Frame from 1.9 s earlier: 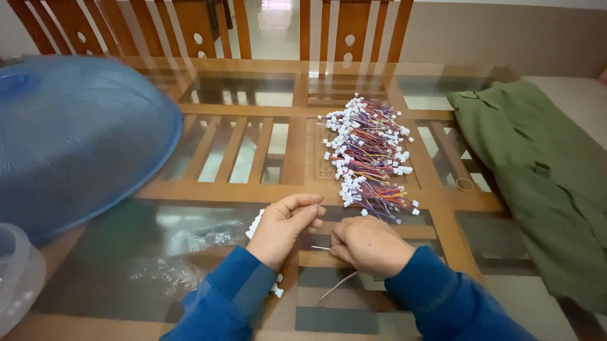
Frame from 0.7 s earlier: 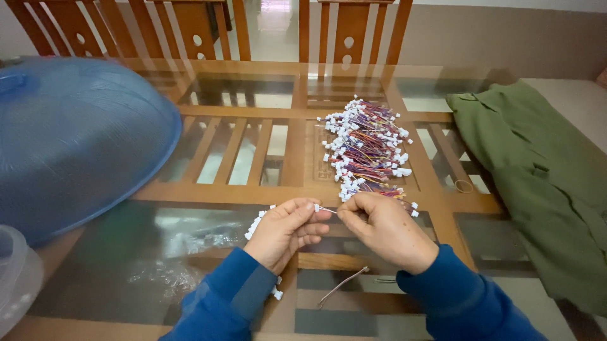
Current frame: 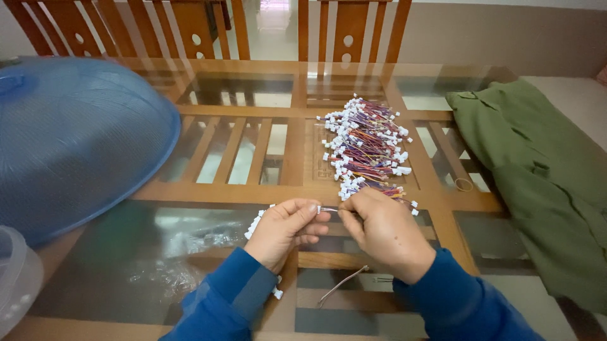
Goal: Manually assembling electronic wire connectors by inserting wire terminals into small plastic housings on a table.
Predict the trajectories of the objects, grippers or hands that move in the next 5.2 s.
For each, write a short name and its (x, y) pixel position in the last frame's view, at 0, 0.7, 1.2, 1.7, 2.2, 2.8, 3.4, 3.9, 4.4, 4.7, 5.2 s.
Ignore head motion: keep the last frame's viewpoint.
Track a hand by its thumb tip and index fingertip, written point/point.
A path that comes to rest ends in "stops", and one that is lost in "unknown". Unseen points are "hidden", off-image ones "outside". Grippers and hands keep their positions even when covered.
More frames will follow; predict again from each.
short pinkish wire lead: (341, 282) (341, 282) (341, 282) (324, 290) (318, 251) (336, 209) (336, 211) stops
left hand: (316, 205)/(321, 206) (320, 206)/(314, 195) (279, 198)/(279, 194) (289, 211)/(285, 214) (297, 209)/(296, 210) (313, 204)/(318, 202) (317, 206)/(324, 205) (314, 205)/(321, 203) (317, 206)/(322, 204) stops
right hand: (345, 213)/(346, 217) (356, 194)/(355, 194) (338, 281)/(331, 269) (333, 287)/(340, 287) (328, 249)/(337, 252) (346, 211)/(343, 213) (346, 211)/(345, 217) (344, 214)/(347, 219) stops

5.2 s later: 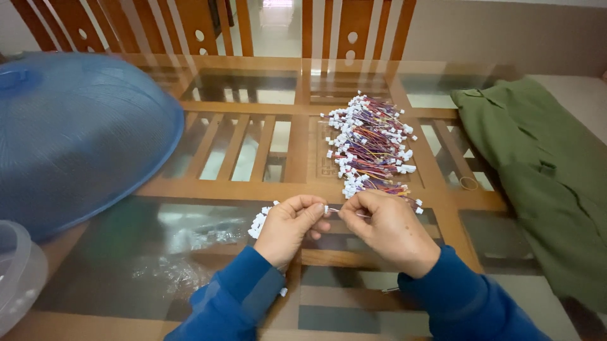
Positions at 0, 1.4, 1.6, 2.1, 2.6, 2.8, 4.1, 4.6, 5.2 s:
left hand: (321, 205)/(324, 203) (324, 206)/(327, 202) (325, 209)/(328, 205) (326, 209)/(330, 206) (326, 208)/(330, 204) (323, 205)/(328, 201) (328, 210)/(330, 208) (330, 212)/(332, 210) (327, 213)/(330, 217)
right hand: (345, 215)/(348, 219) (345, 216)/(343, 218) (343, 215)/(342, 218) (344, 215)/(343, 219) (343, 214)/(344, 218) (341, 213)/(341, 217) (343, 211)/(343, 211) (344, 209)/(343, 215) (338, 219)/(345, 232)

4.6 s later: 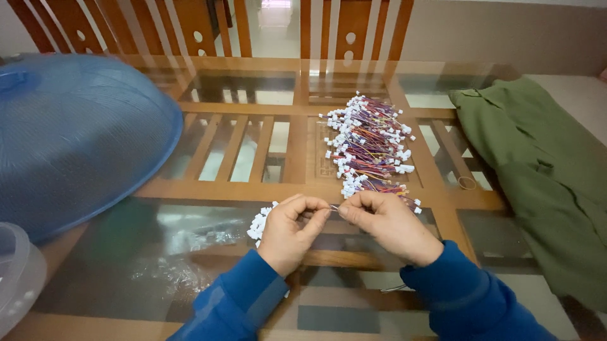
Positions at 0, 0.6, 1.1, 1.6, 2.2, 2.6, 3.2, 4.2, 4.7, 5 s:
short pinkish wire lead: (336, 207) (336, 218) (337, 209) (336, 208) (337, 209) (338, 210) (340, 213) (362, 190) hidden hidden
small white connector housing: hidden hidden hidden hidden (325, 207) (327, 209) (328, 211) (348, 190) hidden hidden
short pale wire lead: (394, 288) (394, 288) (394, 288) (394, 288) (394, 288) (394, 288) (394, 288) hidden hidden (367, 239)
left hand: (329, 211)/(330, 210) (326, 213)/(328, 217) (328, 208)/(330, 207) (325, 207)/(329, 209) (320, 207)/(327, 200) (322, 209)/(329, 202) (322, 211)/(328, 204) (323, 213)/(322, 193) (388, 283)/(381, 280) (350, 237)/(344, 239)
right hand: (342, 208)/(342, 215) (337, 219)/(343, 231) (344, 211)/(343, 218) (341, 210)/(341, 214) (343, 212)/(343, 215) (345, 212)/(344, 214) (344, 216)/(346, 220) (360, 195)/(356, 194) (385, 179)/(382, 164) (357, 213)/(351, 211)

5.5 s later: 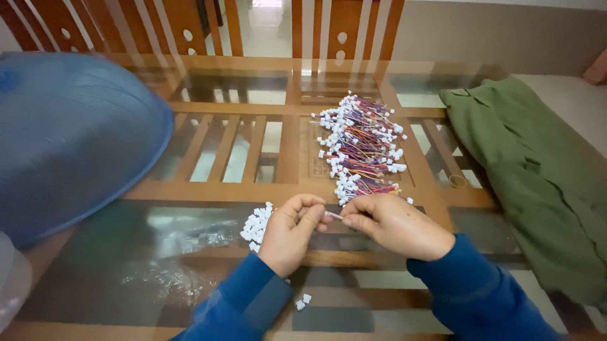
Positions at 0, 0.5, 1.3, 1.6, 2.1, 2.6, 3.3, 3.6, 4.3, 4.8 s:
short pale wire lead: (336, 217) (335, 215) (334, 205) (332, 209) (337, 202) (337, 204) (332, 215) stops
left hand: (320, 207)/(325, 204) (326, 210)/(327, 207) (321, 206)/(328, 208) (324, 207)/(325, 207) (282, 205)/(281, 202) (286, 248)/(284, 240) (319, 212)/(329, 207) (314, 208)/(320, 204) (316, 212)/(323, 207) (319, 212)/(320, 202)
right hand: (344, 218)/(345, 225) (344, 216)/(348, 226) (339, 209)/(338, 215) (338, 211)/(339, 218) (344, 203)/(345, 210) (345, 206)/(344, 213) (339, 216)/(340, 224) (343, 217)/(343, 226) stops

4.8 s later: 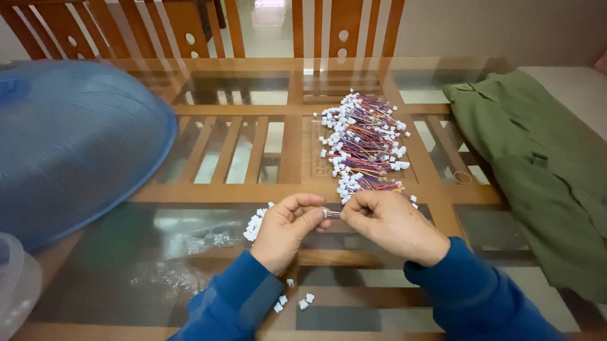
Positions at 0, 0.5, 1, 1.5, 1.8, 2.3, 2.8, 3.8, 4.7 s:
short pale wire lead: (337, 215) (336, 216) (336, 212) (335, 214) (337, 214) (335, 219) (358, 191) hidden hidden
small white connector housing: (325, 213) (325, 214) (325, 210) (324, 210) (325, 212) (329, 218) (348, 190) hidden hidden
heap of white connector housings: (257, 224) (257, 224) (257, 224) (257, 224) (257, 224) (257, 224) (257, 224) (257, 224) (250, 204)
left hand: (322, 212)/(322, 201) (322, 212)/(323, 202) (319, 208)/(322, 201) (319, 208)/(322, 200) (319, 209)/(323, 201) (327, 215)/(328, 203) (304, 200)/(308, 190) (302, 282)/(282, 192) (272, 256)/(247, 201)
right hand: (348, 215)/(349, 225) (348, 219)/(349, 224) (347, 213)/(350, 223) (346, 214)/(350, 225) (347, 215)/(352, 226) (345, 219)/(351, 229) (361, 195)/(358, 195) (365, 331)/(376, 250) (240, 220)/(257, 178)

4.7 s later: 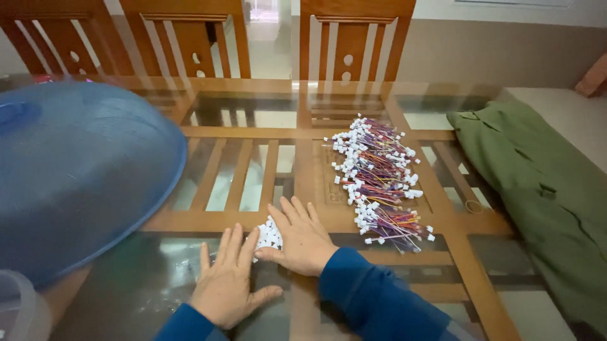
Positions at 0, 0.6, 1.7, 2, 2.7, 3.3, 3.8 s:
heap of white connector housings: (268, 237) (292, 242) (264, 243) (256, 247) (254, 243) (273, 233) (290, 225)
clear round plastic tub: (15, 308) (15, 308) outside (89, 298) (188, 236) (198, 235) (198, 247)
left hand: (285, 287)/(258, 229) (382, 321)/(375, 314) (81, 336)/(64, 303) (160, 312)/(159, 275) (188, 220)/(166, 197) (159, 231)/(159, 205) (170, 235)/(174, 208)
right hand: (255, 251)/(269, 205) (388, 287)/(381, 277) (263, 319)/(260, 238) (241, 285)/(252, 224) (235, 263)/(242, 229) (272, 235)/(279, 235) (289, 218)/(294, 220)

